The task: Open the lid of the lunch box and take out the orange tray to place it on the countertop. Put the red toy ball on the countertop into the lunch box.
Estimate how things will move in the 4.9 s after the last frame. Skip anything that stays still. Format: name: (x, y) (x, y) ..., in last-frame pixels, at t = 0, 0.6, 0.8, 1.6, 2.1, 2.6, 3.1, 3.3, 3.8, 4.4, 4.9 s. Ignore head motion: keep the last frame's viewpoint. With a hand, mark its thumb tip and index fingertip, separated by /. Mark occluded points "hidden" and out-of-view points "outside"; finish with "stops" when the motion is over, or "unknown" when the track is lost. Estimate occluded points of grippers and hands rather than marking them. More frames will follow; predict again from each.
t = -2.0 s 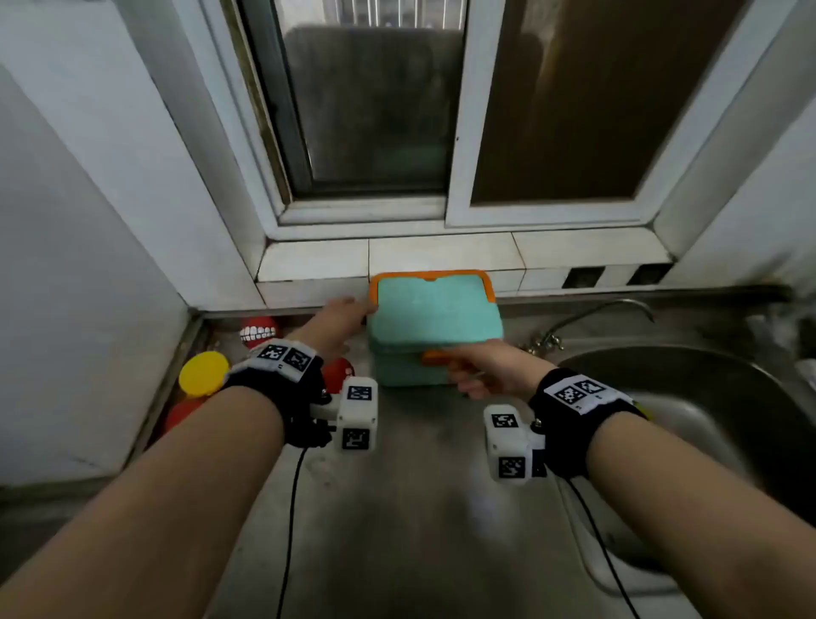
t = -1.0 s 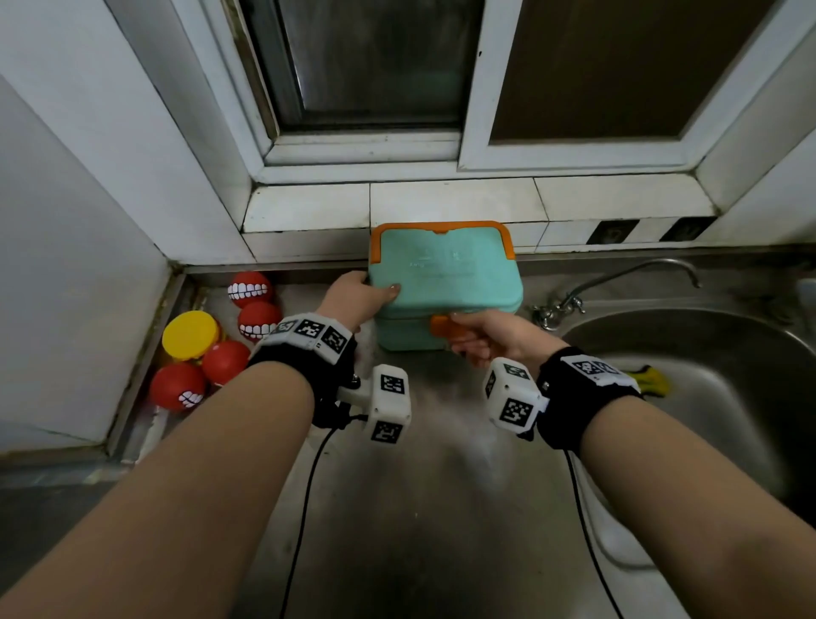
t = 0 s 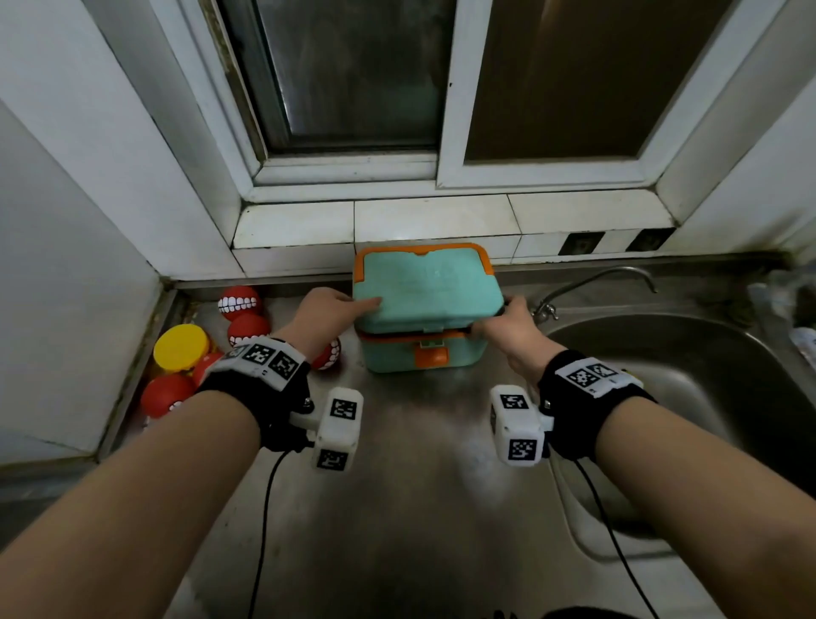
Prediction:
teal lunch box with hinged lid: (427, 299) (452, 329) (431, 344) (274, 430) stops
orange divided tray: hidden (443, 464) (443, 464) (294, 554) (299, 497) (249, 452) (199, 482) (229, 450) (377, 377) (426, 457) (426, 457)
red toy ball with teeth: (167, 396) (167, 396) (167, 396) (167, 396) (167, 396) (167, 396) (167, 396) (167, 396) (167, 396) (347, 311) (305, 330)
red toy ball with teeth: (208, 366) (208, 366) (208, 366) (208, 366) (208, 366) (208, 366) (208, 366) (208, 366) (208, 366) (208, 366) (348, 324)
left hand: (382, 301)/(366, 318) (395, 316)/(394, 294) (368, 346)/(364, 310) (235, 512)/(217, 523) (226, 479)/(228, 474) (171, 447)/(174, 438) (104, 469)/(113, 460) (135, 422)/(147, 422) (309, 327)/(303, 337) (358, 323)/(342, 305) (334, 344)/(310, 333)
right hand: (469, 332)/(493, 307) (501, 340)/(532, 282) (485, 346)/(509, 285) (298, 480)/(324, 483) (310, 467)/(318, 462) (253, 420)/(264, 422) (235, 410)/(235, 414) (263, 384)/(260, 389) (418, 322)/(414, 326) (437, 347)/(442, 332) (345, 340)/(355, 300)

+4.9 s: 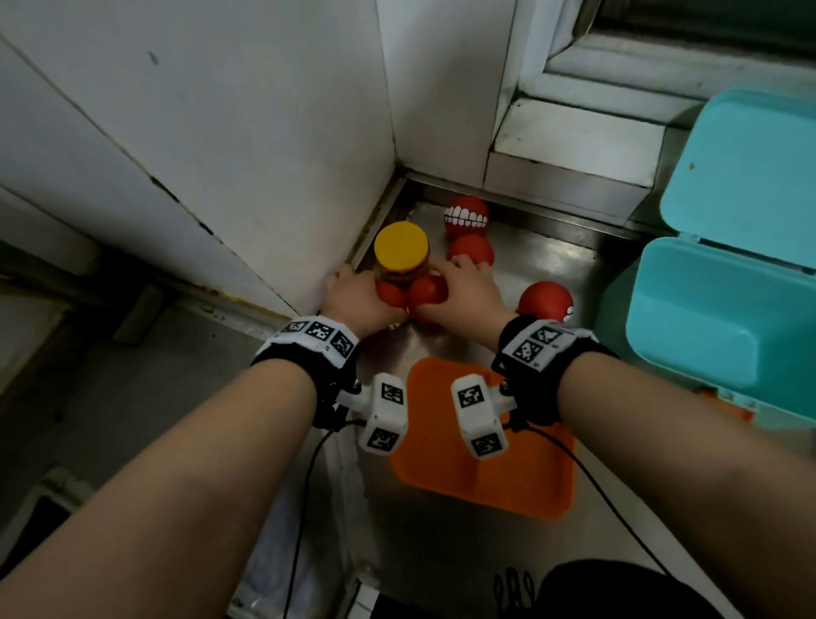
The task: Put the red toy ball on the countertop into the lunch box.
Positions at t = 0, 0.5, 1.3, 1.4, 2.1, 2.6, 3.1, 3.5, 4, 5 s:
red toy ball with teeth: (388, 294) (298, 301) (386, 325) (395, 341) (655, 408) stops
red toy ball with teeth: (428, 292) (391, 301) (467, 339) (471, 337) (489, 345) (502, 351) stops
red toy ball with teeth: (471, 250) (471, 250) (471, 250) (471, 250) (471, 250) (423, 297) (272, 330) (247, 338) (297, 308) hidden
red toy ball with teeth: (546, 304) (546, 304) (546, 304) (546, 304) (546, 304) (482, 340) (336, 317) (326, 287) (368, 333) (536, 363)
red toy ball with teeth: (465, 216) (465, 216) (465, 216) (465, 216) (465, 216) (465, 216) (465, 216) (465, 216) (465, 216) (376, 258)
left hand: (405, 311)/(380, 297) (362, 319)/(332, 295) (436, 338)/(425, 301) (434, 335)/(432, 304) (454, 298)/(459, 273) (432, 307)/(413, 272) (300, 342)/(267, 310) (272, 345)/(242, 332) (321, 313)/(303, 299) (385, 274)/(372, 246)
right hand: (417, 308)/(428, 269) (379, 329)/(392, 281) (460, 366)/(470, 326) (465, 361)/(474, 323) (513, 299)/(514, 277) (478, 351)/(467, 306) (335, 342)/(317, 290) (312, 308)/(321, 262) (359, 349)/(363, 321) (452, 268)/(463, 230)

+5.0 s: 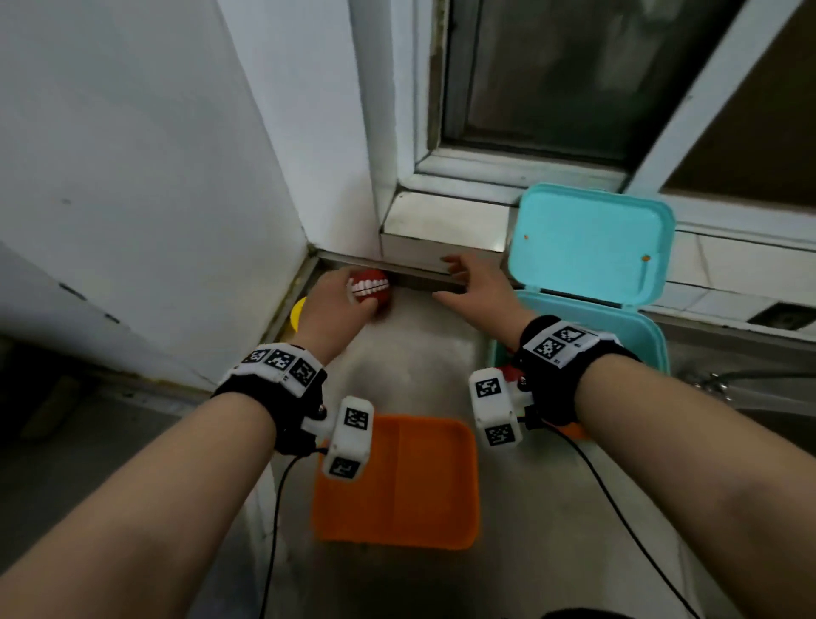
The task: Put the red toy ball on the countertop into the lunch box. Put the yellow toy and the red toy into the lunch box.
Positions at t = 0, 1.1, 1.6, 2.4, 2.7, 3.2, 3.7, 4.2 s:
red toy ball with teeth: (369, 288) (599, 331) (583, 389) (577, 356) (553, 344) (528, 343) (519, 340) (423, 352)
yellow toy burger: (298, 314) (545, 334) (515, 327) (520, 378) (516, 395) (512, 406) (429, 395) (429, 395)
left hand: (376, 299)/(365, 276) (557, 349)/(540, 309) (527, 328)/(508, 302) (529, 373)/(509, 356) (527, 381)/(496, 380) (502, 415)/(507, 412) (506, 412)/(483, 393) (415, 407)/(406, 355)
right hand: (434, 293)/(442, 262) (565, 339)/(591, 301) (548, 384)/(559, 363) (553, 362)/(564, 341) (528, 351)/(543, 331) (501, 353)/(514, 330) (493, 354)/(510, 328) (421, 368)/(420, 334)

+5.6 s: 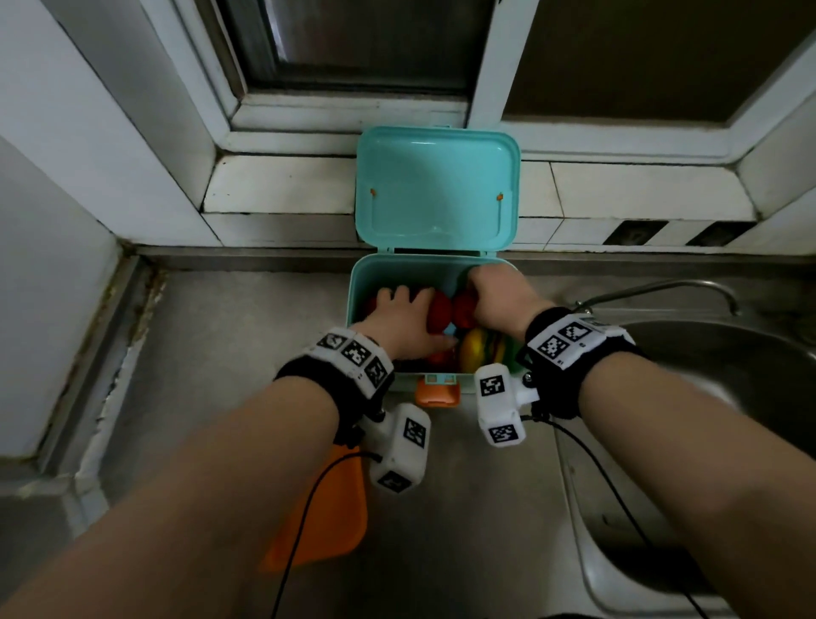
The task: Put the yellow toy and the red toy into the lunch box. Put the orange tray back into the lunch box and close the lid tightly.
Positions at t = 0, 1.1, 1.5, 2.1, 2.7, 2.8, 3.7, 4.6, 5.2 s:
teal lunch box with hinged lid: (436, 243) (436, 243) (436, 243) (436, 243) (436, 243) (436, 243) (436, 243) (576, 288) (593, 261)
orange divided tray: (321, 510) (549, 367) (548, 345) (583, 273) (610, 284) (607, 279) (585, 324) (577, 331) (577, 331)
red toy ball with teeth: (468, 308) outside outside outside hidden hidden hidden hidden hidden
left hand: (451, 338)/(427, 283) (497, 310)/(485, 310) (475, 317)/(477, 308) (498, 265)/(499, 254) (533, 271)/(527, 254) (531, 269)/(525, 249) (520, 267)/(495, 250) (507, 315)/(495, 262) (504, 284)/(510, 234)
right hand: (469, 301)/(468, 290) (593, 389)/(604, 400) (610, 381)/(607, 390) (649, 282)/(656, 286) (675, 298)/(681, 306) (673, 292)/(679, 298) (646, 296)/(662, 299) (594, 330)/(647, 298) (667, 309)/(666, 282)

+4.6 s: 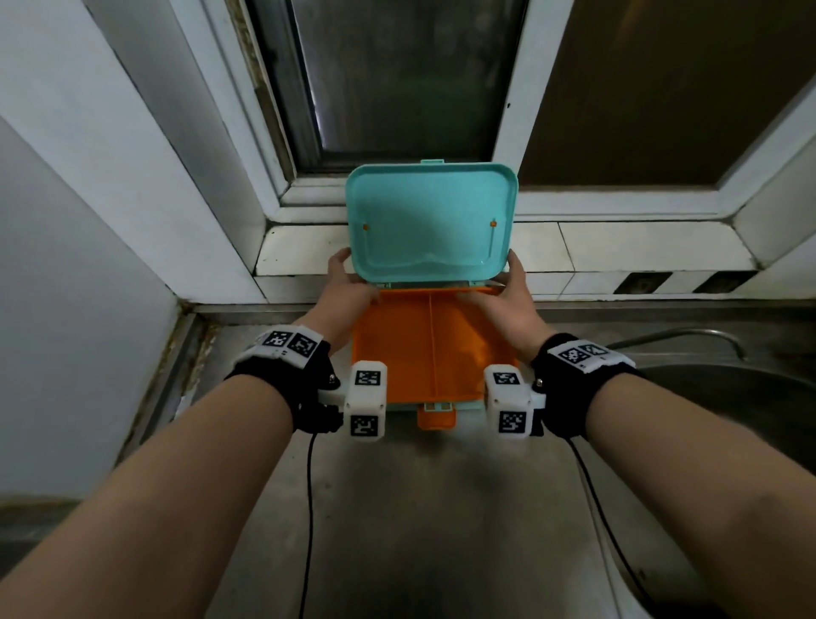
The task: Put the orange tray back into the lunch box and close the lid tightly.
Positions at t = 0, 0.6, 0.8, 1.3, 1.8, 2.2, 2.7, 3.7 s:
teal lunch box with hinged lid: (432, 258) (436, 228) (433, 262) (432, 264) (433, 254) (437, 153) outside outside
left hand: (377, 303)/(354, 254) (363, 274)/(355, 223) (349, 262)/(360, 243) (383, 268)/(374, 260) (387, 260)/(372, 262) (384, 159)/(365, 171) outside outside
right hand: (458, 292)/(497, 248) (513, 253)/(507, 229) (511, 249)/(492, 247) (476, 260)/(484, 263) (440, 316)/(439, 315) (454, 227)/(444, 233) outside outside

